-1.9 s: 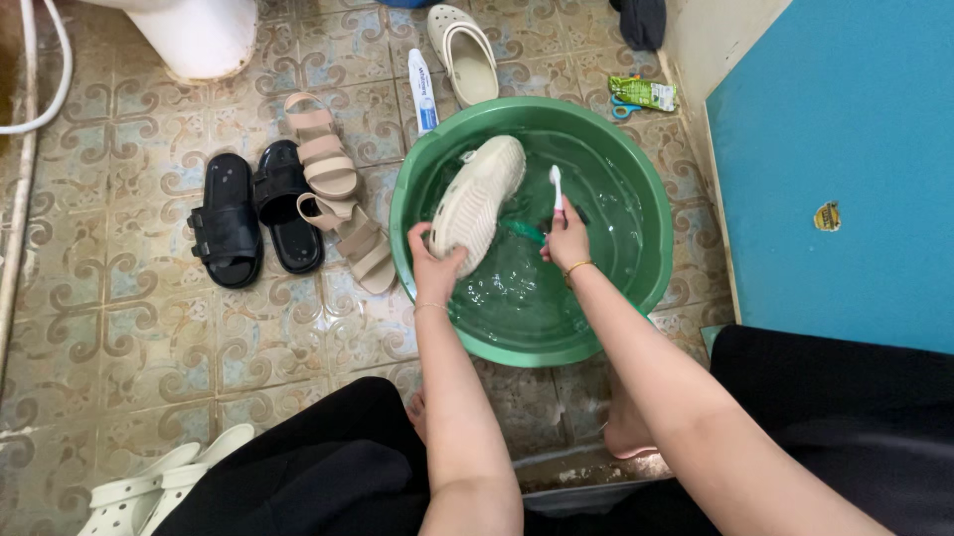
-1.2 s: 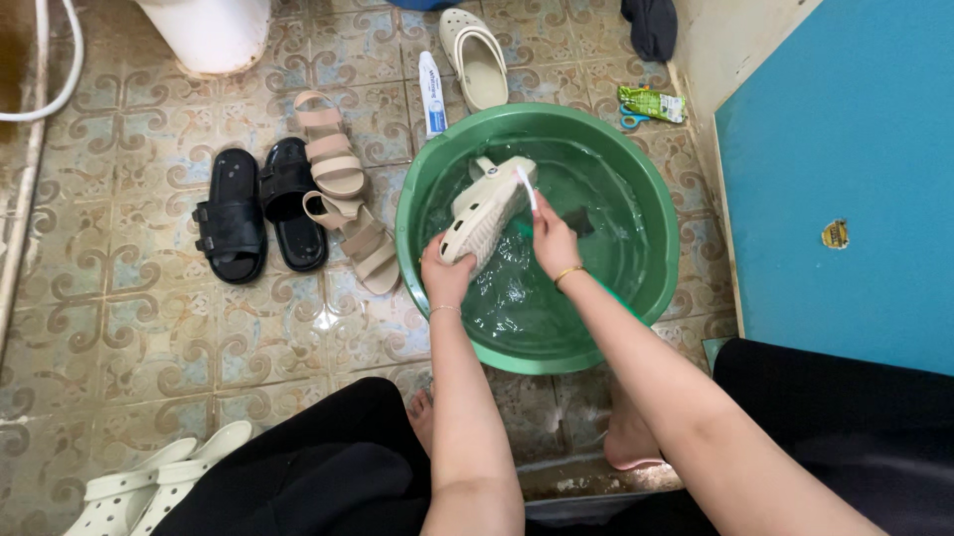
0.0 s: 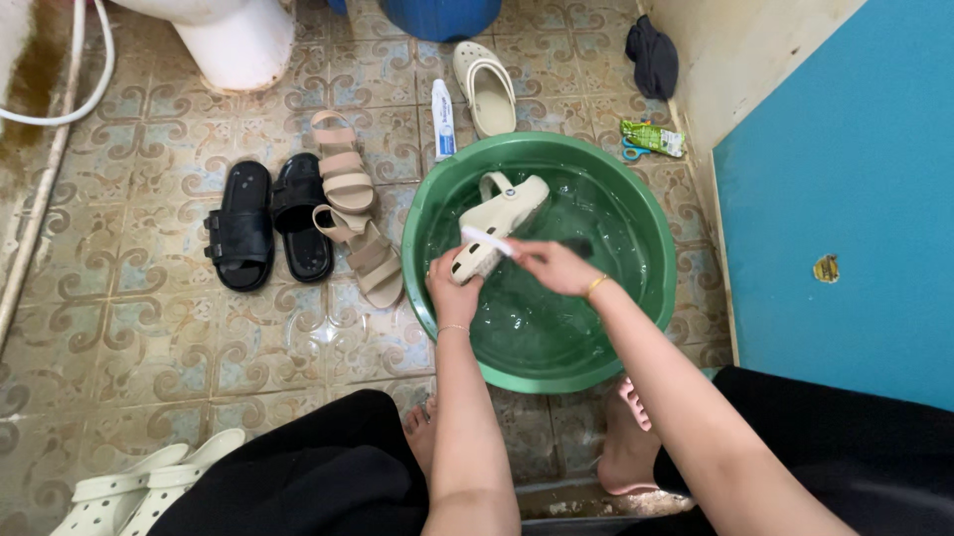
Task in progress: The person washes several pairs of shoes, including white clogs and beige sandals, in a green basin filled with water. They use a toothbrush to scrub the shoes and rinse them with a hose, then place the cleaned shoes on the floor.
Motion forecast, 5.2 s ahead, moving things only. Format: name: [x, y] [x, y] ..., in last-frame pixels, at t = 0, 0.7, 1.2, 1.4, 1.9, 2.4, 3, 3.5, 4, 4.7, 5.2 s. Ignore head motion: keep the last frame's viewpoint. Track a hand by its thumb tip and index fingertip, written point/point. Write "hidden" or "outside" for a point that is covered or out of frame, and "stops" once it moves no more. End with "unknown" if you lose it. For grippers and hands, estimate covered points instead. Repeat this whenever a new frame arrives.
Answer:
cream clog: [498, 223] [538, 213] [491, 219] [488, 212] [485, 210] [491, 216] [485, 214] [491, 210] [495, 230] [496, 241] [490, 238]
pink and white toothbrush: [496, 244] [544, 225] [546, 216] [474, 262] [516, 217] [500, 242] [559, 133] [479, 238] [514, 218] [541, 214] [548, 215]
left hand: [478, 278]/[465, 248] [494, 255]/[497, 255] [443, 238]/[438, 237] [421, 231]/[442, 229] [449, 240]/[442, 230] [458, 248]/[445, 231] [447, 246]/[438, 246] [464, 239]/[441, 225] [471, 254]/[451, 229] [468, 259]/[453, 235] [463, 257]/[449, 234]
right hand: [517, 259]/[507, 248] [556, 249]/[553, 240] [559, 247]/[557, 223] [495, 294]/[487, 278] [535, 251]/[529, 231] [518, 260]/[504, 237] [551, 158]/[546, 169] [507, 242]/[506, 232] [521, 241]/[514, 225] [547, 233]/[542, 219] [557, 238]/[554, 228]

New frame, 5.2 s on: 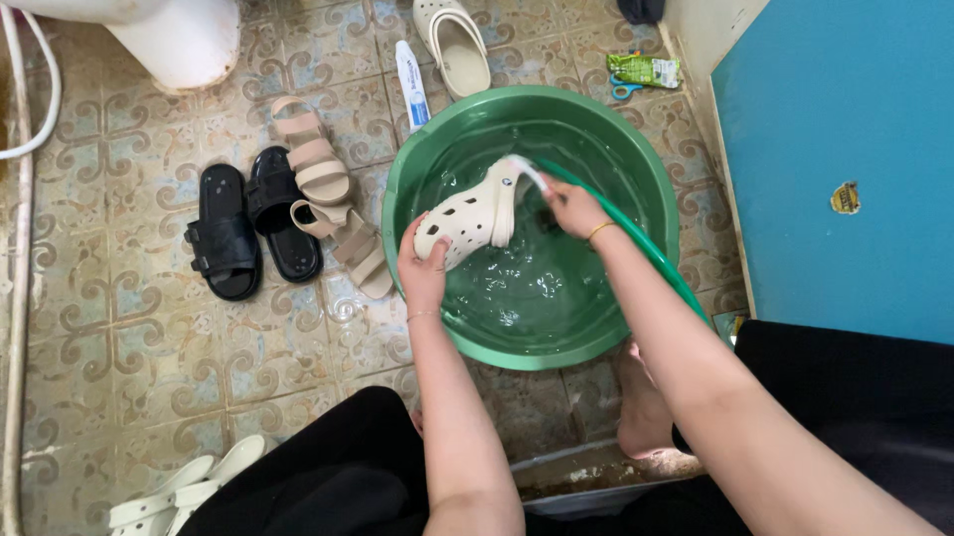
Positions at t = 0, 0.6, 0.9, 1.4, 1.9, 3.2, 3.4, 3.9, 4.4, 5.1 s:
cream clog: [471, 216] [472, 205] [470, 204] [479, 199] [511, 213] [492, 215] [495, 219] [492, 215] [482, 223] [475, 207]
pink and white toothbrush: [535, 177] [533, 218] [533, 211] [526, 205] hidden [513, 252] [516, 226] [531, 236] [522, 258] [529, 294]
left hand: [445, 241]/[428, 217] [451, 233]/[415, 217] [442, 232]/[402, 220] [436, 176]/[395, 184] [470, 214]/[498, 204] [447, 207]/[434, 205] [456, 211]/[441, 207] [449, 204]/[432, 201] [490, 227]/[432, 242] [494, 272]/[475, 257]
right hand: [548, 201]/[544, 190] [548, 226]/[532, 208] [542, 223]/[530, 206] [532, 208]/[531, 198] [521, 232]/[518, 228] [538, 270]/[513, 250] [541, 245]/[518, 222] [555, 272]/[539, 244] [529, 278]/[524, 251] [551, 320]/[539, 287]

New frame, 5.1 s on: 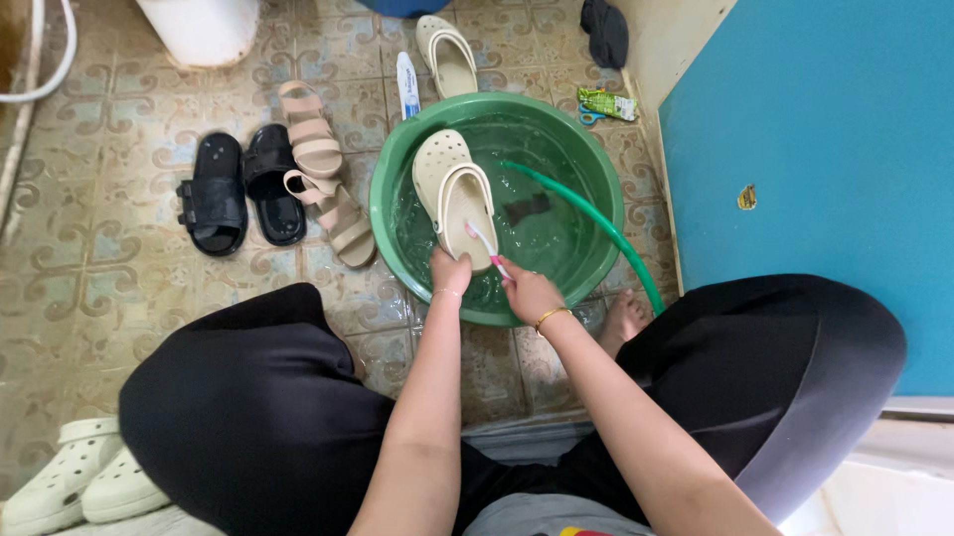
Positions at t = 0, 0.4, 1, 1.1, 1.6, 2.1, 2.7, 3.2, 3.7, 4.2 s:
cream clog: [455, 197] [446, 195] [465, 193] [457, 192] [457, 192] [469, 210] [451, 183] [493, 32] [299, 12] [41, 321]
pink and white toothbrush: [489, 252] [455, 245] [450, 227] [459, 253] [457, 203] [494, 247] [517, 189] [469, 147] [401, 89] [401, 89]
left hand: [465, 254]/[450, 241] [439, 243]/[435, 240] [442, 237]/[438, 233] [439, 236]/[432, 229] [459, 249]/[443, 251] [467, 268]/[444, 261] [450, 243]/[429, 233] [447, 121]/[422, 90] [280, 105]/[252, 71] [142, 303]/[118, 330]
right hand: [507, 282]/[500, 256] [488, 273]/[474, 250] [484, 271]/[472, 246] [496, 296]/[488, 269] [484, 253]/[480, 229] [508, 281]/[507, 272] [509, 235]/[534, 203] [475, 115]/[473, 112] [336, 99]/[336, 92] [268, 252]/[264, 226]

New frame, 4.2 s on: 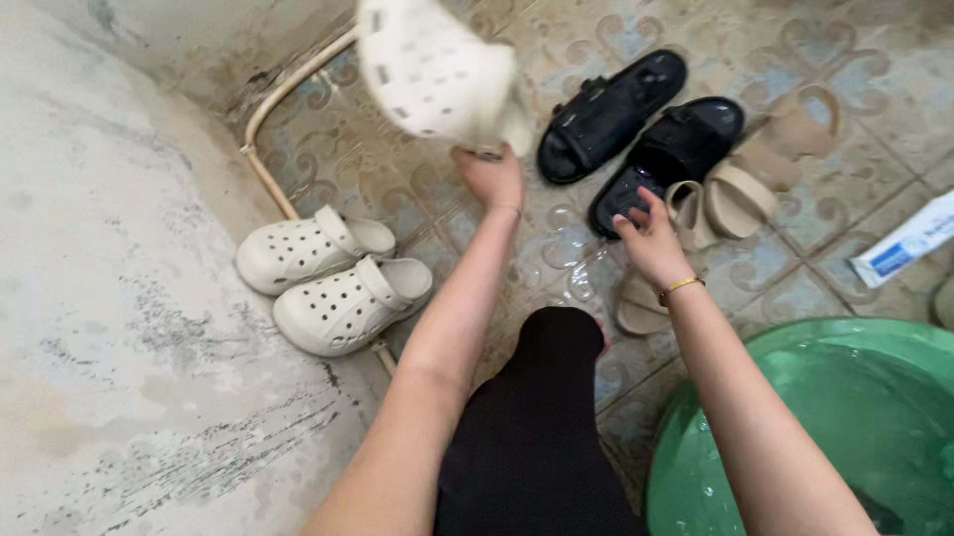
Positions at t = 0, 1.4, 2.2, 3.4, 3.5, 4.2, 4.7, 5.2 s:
cream clog: [444, 77] [387, 166] stops
cream clog: hidden hidden outside outside outside [774, 436] [773, 440] outside
left hand: [503, 140]/[468, 139] [431, 116]/[433, 150] [861, 351]/[922, 322] [949, 354]/[927, 285] outside [768, 375]/[758, 315] [771, 383]/[748, 366] [937, 368]/[921, 321]
right hand: [618, 220]/[644, 189] [522, 171]/[524, 153] outside outside [881, 486]/[889, 489] [700, 432]/[723, 438] [697, 434]/[713, 437] [822, 411]/[862, 420]

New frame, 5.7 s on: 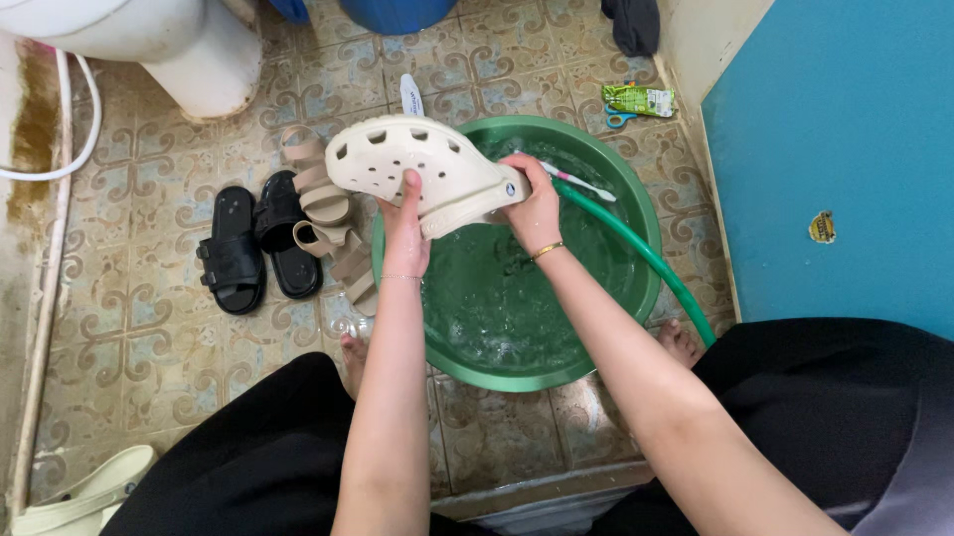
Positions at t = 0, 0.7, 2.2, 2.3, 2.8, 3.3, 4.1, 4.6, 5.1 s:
cream clog: [422, 174] [471, 248] [467, 233] [470, 235] [472, 222] [474, 226] [477, 222] [484, 219] [482, 214]
left hand: [407, 177]/[392, 167] [449, 218]/[440, 237] [496, 255]/[435, 205] [479, 253]/[455, 200] [467, 229]/[482, 192] [487, 222]/[495, 202] [486, 209]/[489, 192] stops
right hand: [494, 197]/[503, 165] [487, 291]/[480, 278] [493, 272]/[496, 268] [491, 272]/[491, 269] [498, 273]/[485, 257] [501, 267]/[493, 252] [494, 267]/[489, 256] [504, 247]/[505, 246] [512, 247]/[513, 237]

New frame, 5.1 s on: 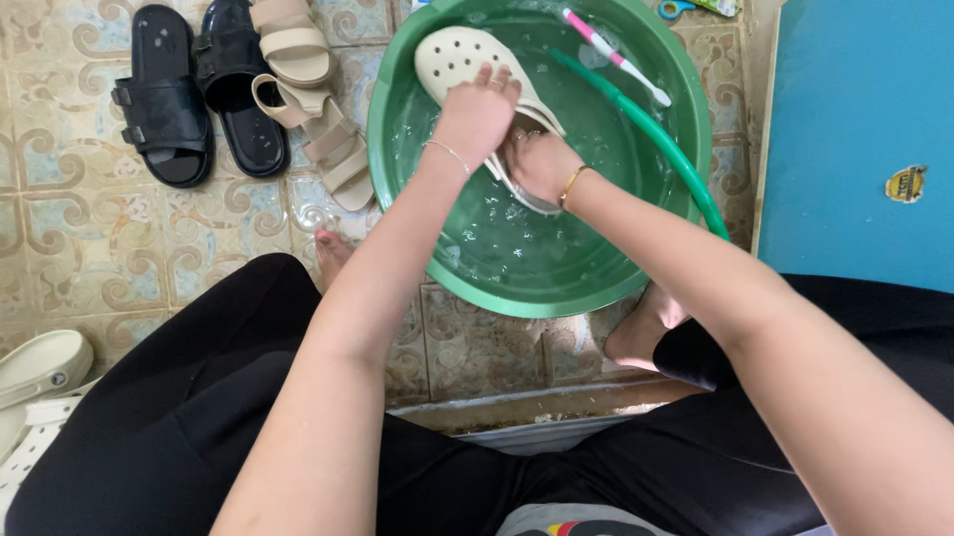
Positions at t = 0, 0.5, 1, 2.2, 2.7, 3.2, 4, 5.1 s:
cream clog: [490, 116] [492, 119] [493, 115] [498, 117] [494, 123] [497, 121] [506, 134] [482, 175]
dark scouring pad: hidden hidden hidden hidden hidden hidden [597, 158] [531, 123]
left hand: [499, 107]/[509, 84] [491, 104]/[500, 79] [493, 105]/[500, 78] [497, 98]/[504, 74] [491, 99]/[499, 75] [493, 102]/[502, 81] [495, 122]/[509, 83] [517, 196]/[509, 175]
right hand: [518, 162]/[520, 150] [517, 161]/[515, 157] [523, 149]/[517, 144] [521, 155]/[518, 153] [508, 167]/[507, 143] [513, 163]/[509, 159] [598, 154]/[595, 151] [523, 128]/[538, 103]

